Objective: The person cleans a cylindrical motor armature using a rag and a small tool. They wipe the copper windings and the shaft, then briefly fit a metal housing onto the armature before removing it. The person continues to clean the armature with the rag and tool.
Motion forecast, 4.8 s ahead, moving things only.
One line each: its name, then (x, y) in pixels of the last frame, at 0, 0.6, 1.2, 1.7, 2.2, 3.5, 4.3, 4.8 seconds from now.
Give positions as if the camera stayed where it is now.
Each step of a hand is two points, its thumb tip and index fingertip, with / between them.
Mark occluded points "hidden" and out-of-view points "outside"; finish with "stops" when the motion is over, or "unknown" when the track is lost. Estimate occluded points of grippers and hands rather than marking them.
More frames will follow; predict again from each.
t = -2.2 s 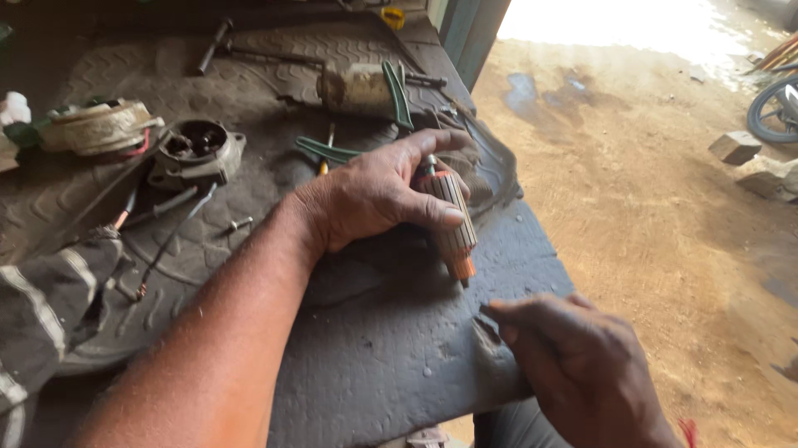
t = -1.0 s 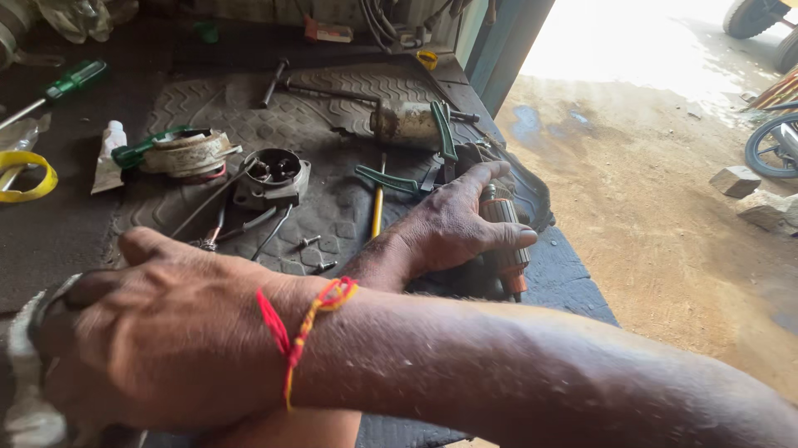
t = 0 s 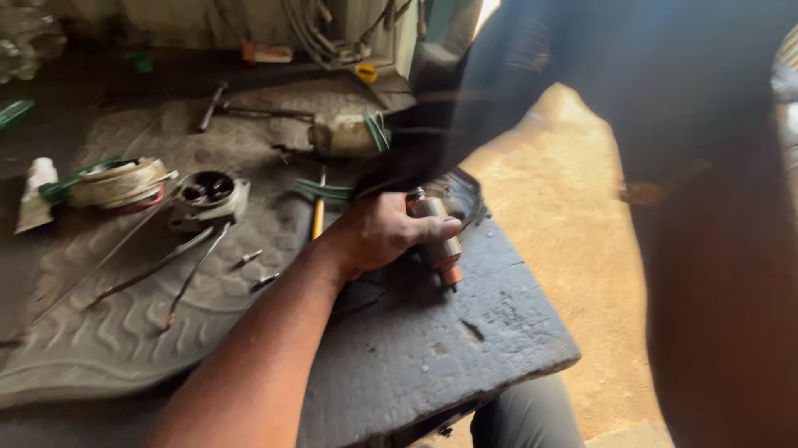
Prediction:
cylindrical motor armature with copper commutator: (435, 236) hidden hidden (426, 245) (417, 233) stops
dark rag with pale stripes: (243, 249) (413, 231) (406, 221) (422, 120) (348, 123) (324, 110) (350, 171) (306, 155)
left hand: (452, 229)/(426, 168) (416, 238)/(426, 235) (431, 240)/(435, 241) (445, 222)/(435, 187) (352, 162)/(348, 162) (270, 108)/(272, 93) (349, 149)/(345, 150) (282, 128)/(290, 126)

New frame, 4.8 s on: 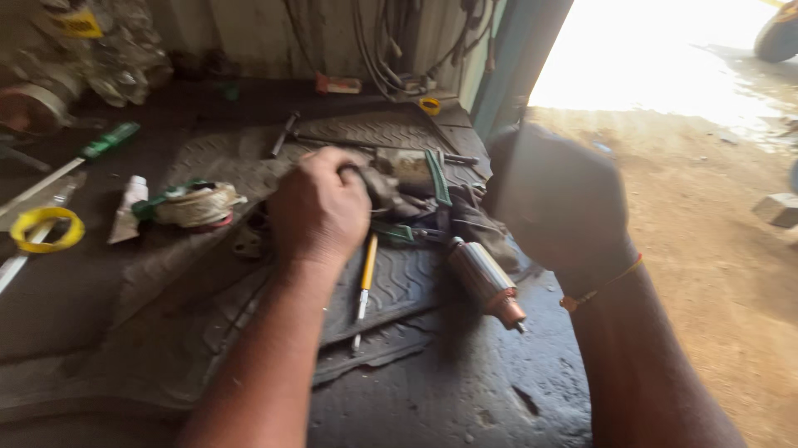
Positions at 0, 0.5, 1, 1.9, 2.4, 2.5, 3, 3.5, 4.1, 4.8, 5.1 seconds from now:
dark rag with pale stripes: (372, 189) (376, 171) (381, 149) (465, 195) (470, 204) (470, 204) (471, 204) (472, 202) (476, 203) (469, 199) (468, 193)
left hand: (352, 162)/(360, 160) (431, 210)/(429, 211) (369, 133)/(377, 128) (460, 300)/(489, 258) (486, 309)/(486, 257) (484, 308)/(485, 257) (487, 311)/(485, 256) (493, 311)/(486, 255) (492, 305)/(487, 247) (479, 303)/(471, 254) (482, 303)/(473, 251)
right hand: (486, 177)/(490, 163) (249, 200)/(225, 172) (396, 108)/(410, 95) (473, 165)/(458, 167) (488, 175)/(473, 181) (489, 175)/(473, 180) (491, 176)/(474, 184) (493, 175)/(475, 185) (497, 171)/(476, 177) (492, 172)/(472, 179) (493, 171)/(468, 167)

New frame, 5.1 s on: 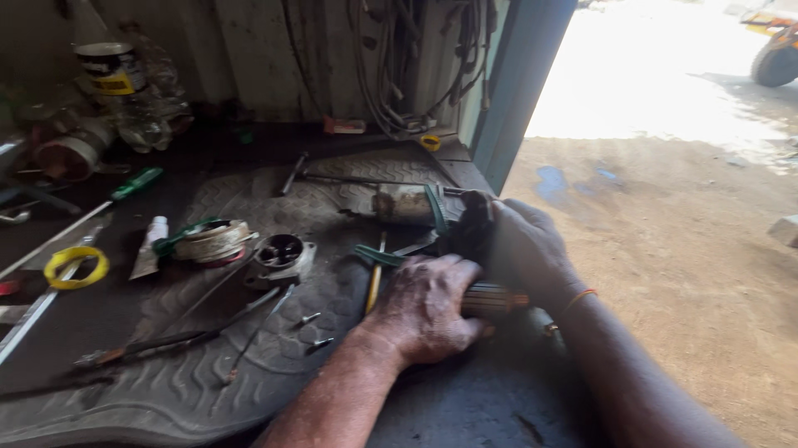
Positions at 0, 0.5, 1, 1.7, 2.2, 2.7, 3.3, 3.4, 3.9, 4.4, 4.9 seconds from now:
cylindrical motor armature with copper commutator: (484, 299) (543, 288) (472, 322) (538, 362) (547, 364) (603, 397) (626, 337) (608, 336) (556, 316) (529, 310) (526, 310)
dark rag with pale stripes: (471, 227) (503, 210) (538, 240) (596, 360) (588, 347) (637, 394) (675, 380) (666, 384) (629, 368) (600, 367) (587, 362)
left hand: (489, 332)/(478, 282) (534, 321)/(525, 273) (482, 355)/(481, 306) (533, 403)/(552, 339) (537, 394)/(563, 333) (580, 378)/(614, 353) (607, 349)/(615, 323) (608, 350)/(620, 341) (549, 314)/(560, 332) (519, 296)/(528, 314) (518, 295)/(532, 313)
right hand: (494, 205)/(470, 202) (446, 234)/(445, 228) (572, 230)/(563, 226) (579, 413)/(598, 391) (585, 386)/(586, 364) (626, 432)/(632, 381) (660, 400)/(682, 377) (630, 401)/(656, 375) (664, 375)/(640, 354) (593, 391)/(613, 362) (588, 363)/(586, 346)

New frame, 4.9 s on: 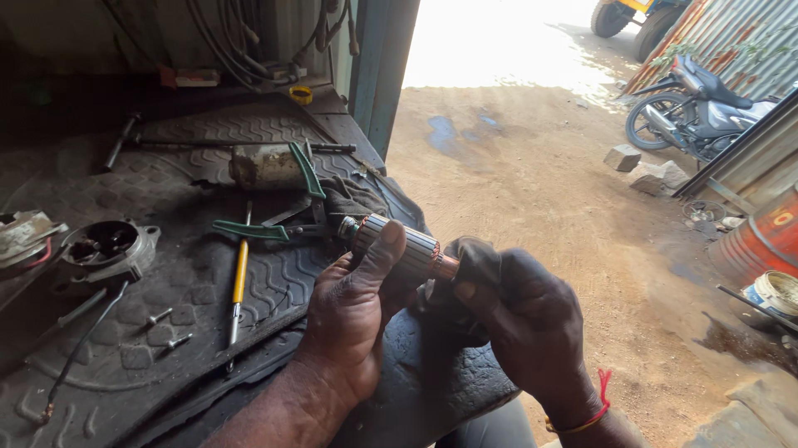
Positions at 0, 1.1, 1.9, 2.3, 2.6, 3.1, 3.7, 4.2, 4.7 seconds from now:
cylindrical motor armature with copper commutator: (399, 246) (371, 234) (370, 233) (383, 237) (396, 234) (395, 240) (385, 250) (381, 243) (340, 223)
dark rag with pale stripes: (464, 286) (425, 306) (425, 257) (442, 268) (445, 278) (459, 273) (462, 316) (451, 274) (364, 347)
left hand: (388, 231)/(407, 248) (360, 218)/(375, 231) (369, 220)/(386, 228) (381, 227)/(396, 238) (392, 231)/(410, 237) (405, 250)/(413, 252) (384, 247)/(410, 251) (385, 241)/(405, 251) (333, 201)/(359, 207)
right hand: (464, 287)/(462, 272) (431, 275)/(436, 246) (418, 278)/(426, 263) (436, 266)/(435, 244) (441, 271)/(450, 248) (457, 273)/(459, 259) (507, 259)/(485, 259) (446, 270)/(466, 272) (392, 361)/(390, 334)

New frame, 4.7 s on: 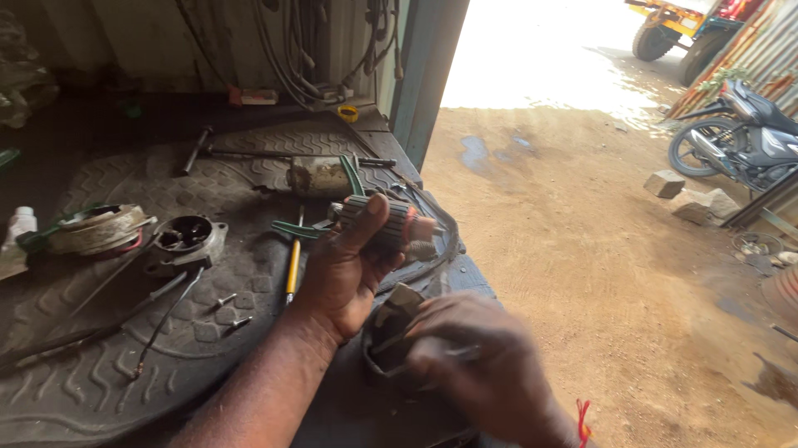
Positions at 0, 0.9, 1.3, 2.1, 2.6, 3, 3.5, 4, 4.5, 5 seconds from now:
cylindrical motor armature with copper commutator: (382, 223) (461, 215) (422, 247) (404, 249) (406, 253) (410, 255) (405, 247) (397, 236) (393, 227) (394, 230)
dark rag with pale stripes: (397, 339) (414, 355) stops
left hand: (378, 202)/(399, 209) (419, 219)/(440, 286) (461, 283)/(438, 230) (436, 275)/(419, 253) (436, 276)/(422, 248) (437, 277)/(424, 251) (433, 271)/(425, 246) (426, 255)/(416, 245) (423, 241)/(423, 231) (421, 247)/(416, 227)
right hand: (423, 351)/(423, 325) (468, 185)/(476, 182) (426, 232)/(440, 231) (456, 284)/(458, 279) (411, 230)/(408, 218) (414, 214)/(423, 226) (418, 221)/(406, 215) (447, 190)/(440, 161) (430, 178)/(420, 176) (414, 194)/(409, 191)

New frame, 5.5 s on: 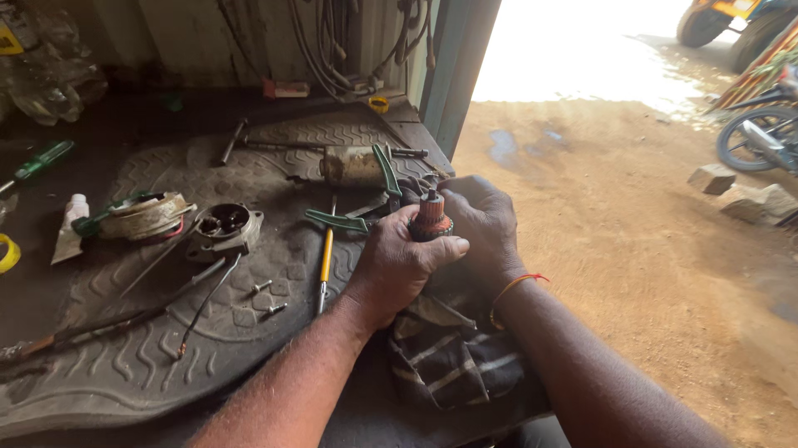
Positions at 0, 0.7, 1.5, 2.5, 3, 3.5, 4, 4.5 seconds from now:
cylindrical motor armature with copper commutator: (430, 225) (364, 212) (399, 206) (397, 210) (364, 243) (369, 241) (370, 242) (371, 247)
metal motor end housing with wires: (226, 231) (226, 231) hidden (236, 193) (296, 201) (309, 204) (320, 205) (324, 210)
left hand: (461, 246)/(451, 230) (371, 181)/(371, 182) (302, 226)/(227, 178) (201, 148)/(225, 163) (275, 165)/(297, 182) (298, 170)/(316, 189) (323, 180)/(333, 199) (328, 189)/(337, 202)
right hand: (446, 193)/(441, 190) (382, 244)/(398, 199) (390, 237)/(408, 217) (385, 239)/(410, 220) (350, 280)/(360, 225) (354, 276)/(363, 223) (357, 279)/(368, 225) (360, 282)/(375, 232)

